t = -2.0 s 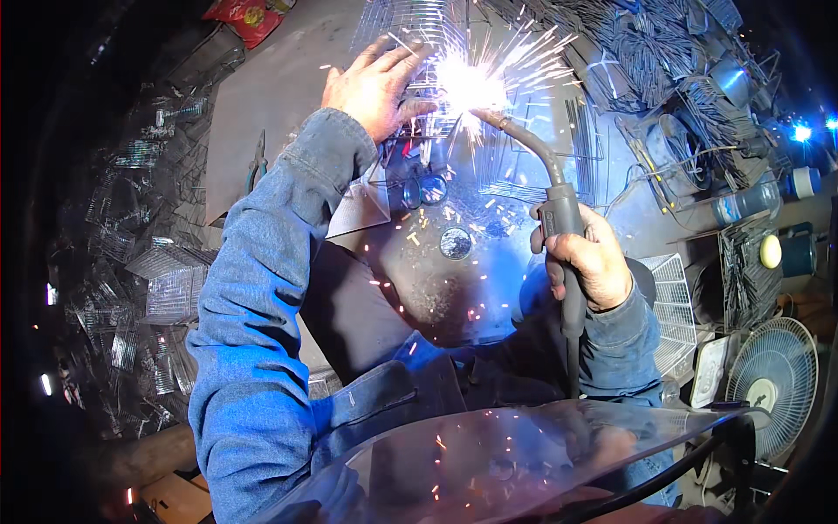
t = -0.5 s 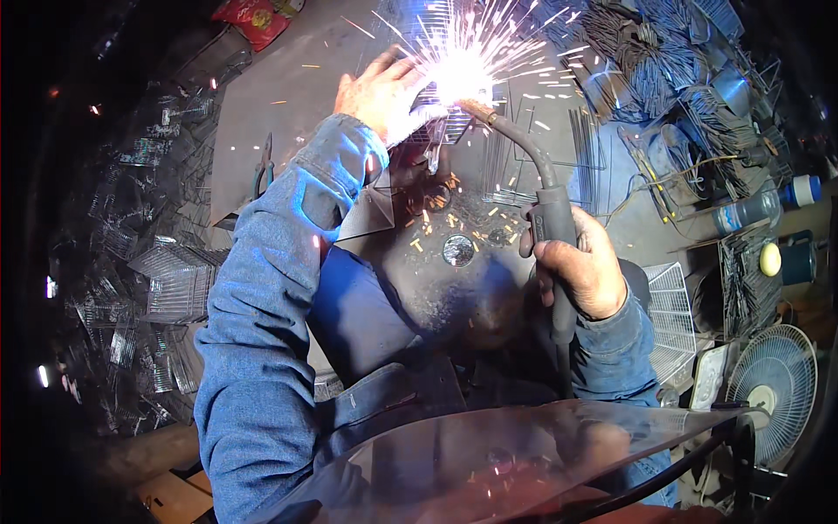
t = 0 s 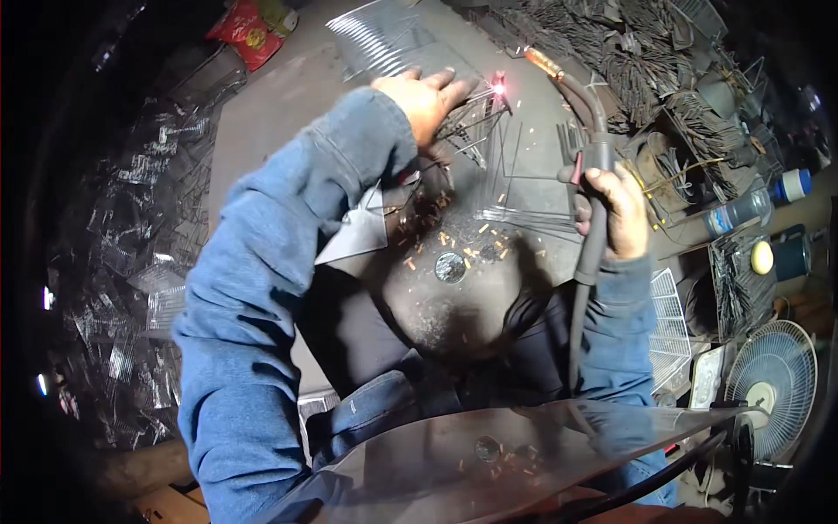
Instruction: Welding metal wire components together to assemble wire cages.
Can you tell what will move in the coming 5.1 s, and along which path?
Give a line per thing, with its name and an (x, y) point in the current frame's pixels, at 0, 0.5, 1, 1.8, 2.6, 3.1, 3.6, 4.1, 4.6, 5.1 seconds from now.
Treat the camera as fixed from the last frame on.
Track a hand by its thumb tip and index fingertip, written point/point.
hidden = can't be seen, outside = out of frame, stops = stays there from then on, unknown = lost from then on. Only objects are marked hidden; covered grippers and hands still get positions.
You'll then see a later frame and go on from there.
welding torch: (601, 160) (562, 153) (559, 160) (546, 184) (550, 185) (553, 183) (466, 334) stops
long wire cage: (412, 72) (391, 72) (388, 77) (389, 73) (371, 84) (372, 83) (371, 78) (380, 75) (425, 55) (380, 111)
small wire grid panel: hidden hidden hidden hidden hidden hidden hidden hidden (651, 199) (445, 178)
rotating metal rod jig: (452, 124) (414, 91) (411, 95) (406, 100) hidden hidden (397, 110) (393, 122) (380, 128) (358, 139)
left hand: (441, 158)/(476, 79) (494, 88)/(511, 54) (494, 82)/(496, 57) (486, 86)/(485, 46) (494, 65)/(490, 63) (491, 78)/(484, 62) (324, 44)/(321, 42) (362, 86)/(345, 62) (466, 94)/(450, 69) (356, 171)/(355, 153)
right hand: (597, 175)/(582, 169) (554, 170)/(550, 171) (544, 181)/(543, 175) (550, 190)/(533, 188) (554, 192)/(540, 194) (543, 192)/(540, 201) (643, 315)/(643, 313) (575, 306)/(575, 308) (680, 234)/(673, 225) (466, 190)/(475, 185)

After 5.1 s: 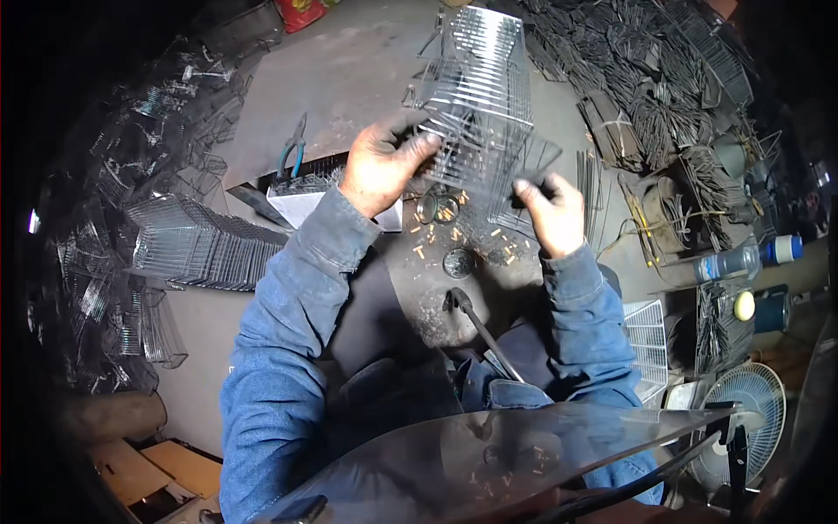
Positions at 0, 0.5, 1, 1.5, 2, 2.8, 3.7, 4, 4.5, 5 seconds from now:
welding torch: (474, 321) (474, 321) (474, 321) (474, 321) (532, 294) (585, 235) (584, 236) (584, 237) (583, 242) (554, 247)
small wire grid panel: (504, 170) (483, 144) (489, 146) (474, 143) (462, 140) stops
rotating metal rod jig: (452, 111) (455, 113) (479, 107) stops
left hand: (438, 140)/(437, 124) (443, 131)/(463, 100) (497, 139)/(509, 88) (479, 139)/(493, 89) (461, 135)/(475, 84) (463, 134)/(472, 86) (471, 136)/(475, 85) (469, 136)/(474, 86) (459, 139)/(475, 82) (459, 139)/(473, 82)
right hand: (523, 185)/(528, 183) (517, 164)/(524, 161) (511, 165)/(521, 167) (485, 232)/(496, 231) (527, 324)/(528, 276) (567, 275)/(559, 252) (574, 276)/(554, 252) (570, 277)/(556, 253) (571, 273)/(558, 263) (548, 277)/(532, 269)

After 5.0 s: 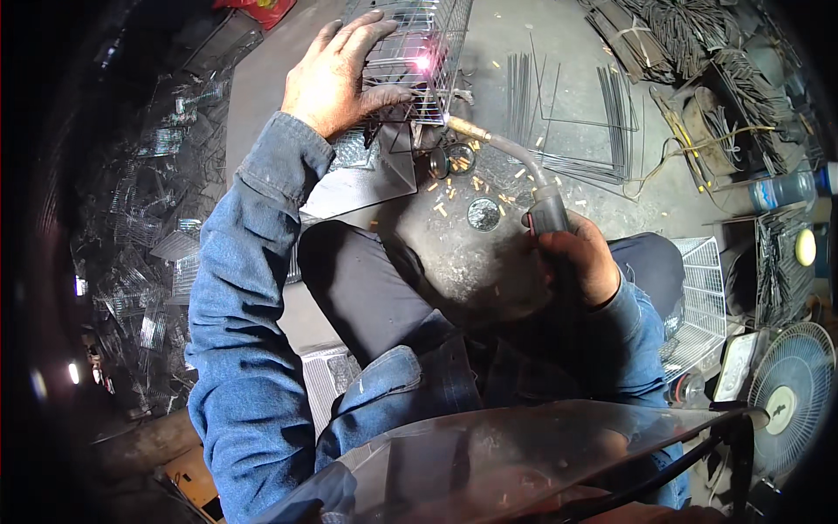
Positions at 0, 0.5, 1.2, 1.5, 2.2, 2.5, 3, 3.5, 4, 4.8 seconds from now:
welding torch: (547, 200) (546, 202) (674, 120) (639, 110) (620, 113) (617, 113) (633, 125) (623, 137) (625, 140) (572, 141)
long wire cage: (412, 50) (401, 49) (442, 26) (434, 0) (413, 1) (410, 7) outside outside outside outside
small wire grid panel: (411, 94) (394, 94) (492, 64) (528, 10) (543, 9) (543, 10) (542, 10) (542, 10) (542, 11) outside
rotating metal rod jig: (406, 72) (427, 64) (450, 55) (468, 43) (425, 56) stops
left hand: (405, 92)/(395, 24) (402, 96)/(387, 24) (482, 36)/outside (484, 38)/outside (508, 29)/outside (522, 23)/outside (502, 23)/outside (507, 24)/outside (509, 30)/outside unknown
right hand: (550, 239)/(533, 227) (547, 241)/(531, 224) (667, 143)/(648, 133) (628, 138)/(617, 127) (597, 150)/(605, 134) (595, 155)/(603, 131) (610, 167)/(614, 142) (602, 180)/(607, 152) (604, 178)/(609, 155) (577, 158)/(570, 149)

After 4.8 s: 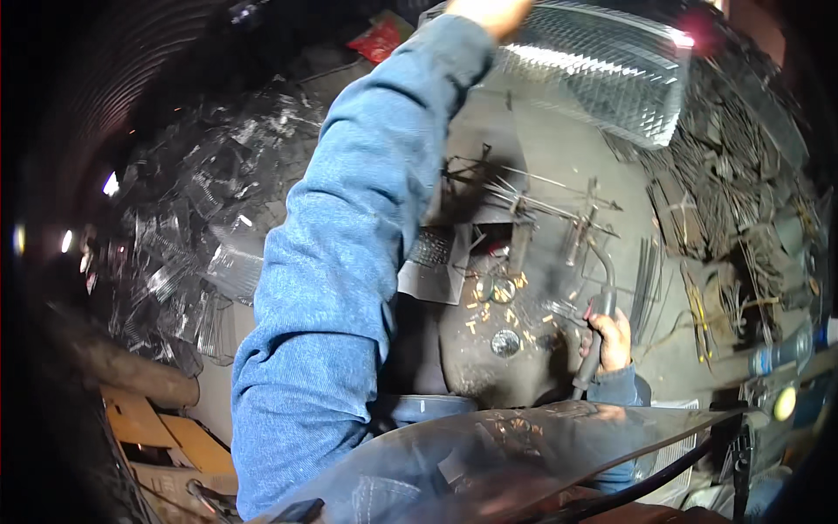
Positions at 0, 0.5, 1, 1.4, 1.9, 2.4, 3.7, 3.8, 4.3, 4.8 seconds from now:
welding torch: (605, 304) (618, 320) (570, 367) (534, 396) (488, 396) stops
long wire cage: (570, 68) (240, 110) hidden hidden hidden hidden hidden hidden hidden hidden
long wire cage: hidden hidden (235, 254) (229, 236) (333, 137) (546, 148) (600, 134) (610, 133) (631, 135) (606, 134)
small wire mesh end panel: hidden hidden hidden hidden hidden hidden hidden hidden (354, 416) (299, 403)
rotating metal rod jig: (524, 203) (524, 203) (524, 203) (524, 203) (524, 203) (524, 203) (532, 213) (538, 214) (525, 216) (525, 216)
left hand: (535, 15)/(535, 8) (188, 96)/(181, 91) (252, 294)/(256, 281) (209, 260)/(210, 255) (213, 166)/(226, 153) (452, 126)/(456, 131) (333, 406)/(331, 407) (350, 431)/(343, 430) (377, 425)/(362, 417) (282, 393)/(283, 389)
right hand: (604, 317)/(601, 309) (627, 313)/(622, 307) (580, 393)/(580, 387) (534, 416)/(538, 410) (545, 335)/(557, 309) (658, 166)/(649, 171) (611, 228)/(629, 216) (627, 224)/(645, 214) (642, 223)/(665, 214) (622, 218)/(637, 209)

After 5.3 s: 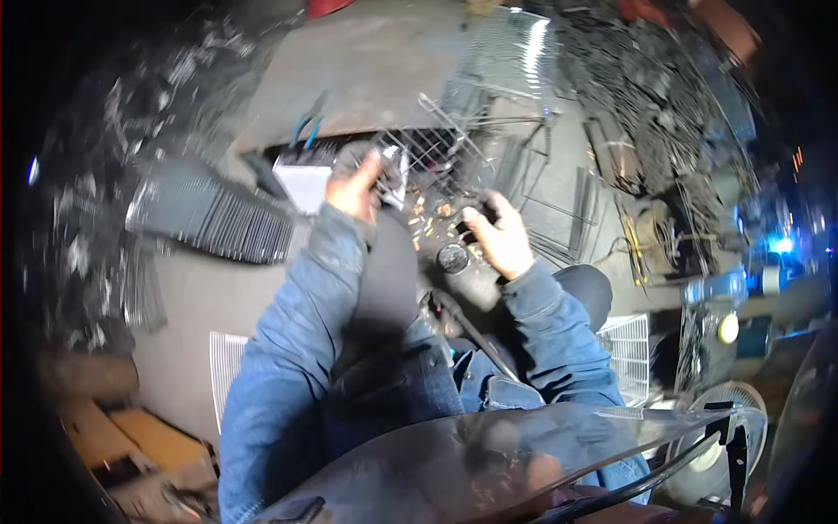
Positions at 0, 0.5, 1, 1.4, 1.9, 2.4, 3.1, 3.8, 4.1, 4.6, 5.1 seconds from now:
welding torch: (458, 321) (458, 321) (452, 313) (448, 307) (442, 300) (632, 218) (611, 210) (609, 212) stops
long wire cage: (504, 65) (521, 79) (513, 92) (511, 94) (516, 92) (514, 92) (505, 92) (508, 96) stops
small wire mesh end panel: (426, 157) (509, 137) (501, 145) (498, 143) (501, 142) (497, 143) (489, 140) stops
rotating metal rod jig: (491, 124) (513, 100) (508, 105) (511, 110) (511, 110) (511, 110) (511, 110) (511, 110) (511, 110) (519, 110) (527, 111)
left hand: (371, 154)/(375, 150) (517, 147)/(538, 83) (512, 150)/(535, 100) (508, 149)/(533, 101) (503, 143)/(533, 100) (497, 139)/(529, 98) (490, 137)/(518, 98) (490, 137)/(512, 94) (491, 136)/(517, 91) unknown
right hand: (474, 213)/(477, 192) (534, 153)/(540, 153) (530, 161)/(531, 160) (526, 163)/(529, 160) (438, 310)/(442, 307) (612, 262)/(603, 243) (576, 258)/(570, 244) (574, 260)/(567, 248) (586, 263)/(574, 253) (577, 266)/(568, 256) (576, 267)/(564, 253)

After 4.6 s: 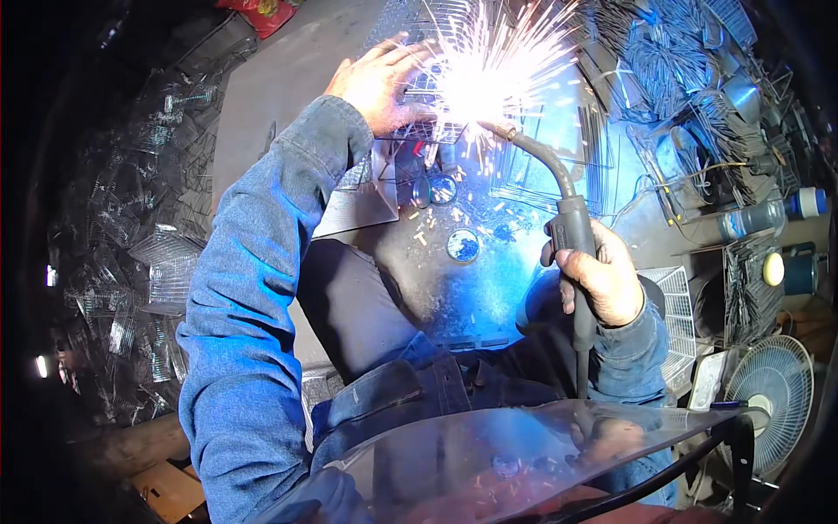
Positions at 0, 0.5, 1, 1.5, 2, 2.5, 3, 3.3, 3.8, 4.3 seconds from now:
welding torch: (572, 212) (571, 212) (616, 159) (591, 145) (586, 149) (575, 150) (567, 163) (570, 161) (568, 158) (571, 197)
long wire cage: (436, 64) (434, 65) (434, 31) (416, 37) (418, 37) (416, 39) (414, 41) (415, 38) stops
small wire mesh end panel: (433, 117) (431, 116) (518, 78) (534, 58) (532, 61) (530, 52) (525, 54) (524, 53) (525, 51) (532, 55)
rotating metal rod jig: (444, 75) (453, 73) (463, 70) (453, 59) stops
right hand: (568, 255)/(557, 240) (567, 257)/(553, 236) (615, 170)/(600, 163) (572, 167)/(572, 162) (568, 171)/(566, 167) (562, 170)/(568, 158) (561, 172)/(542, 171) (564, 173)/(546, 172) (560, 170)/(548, 165) (554, 216)/(560, 214)

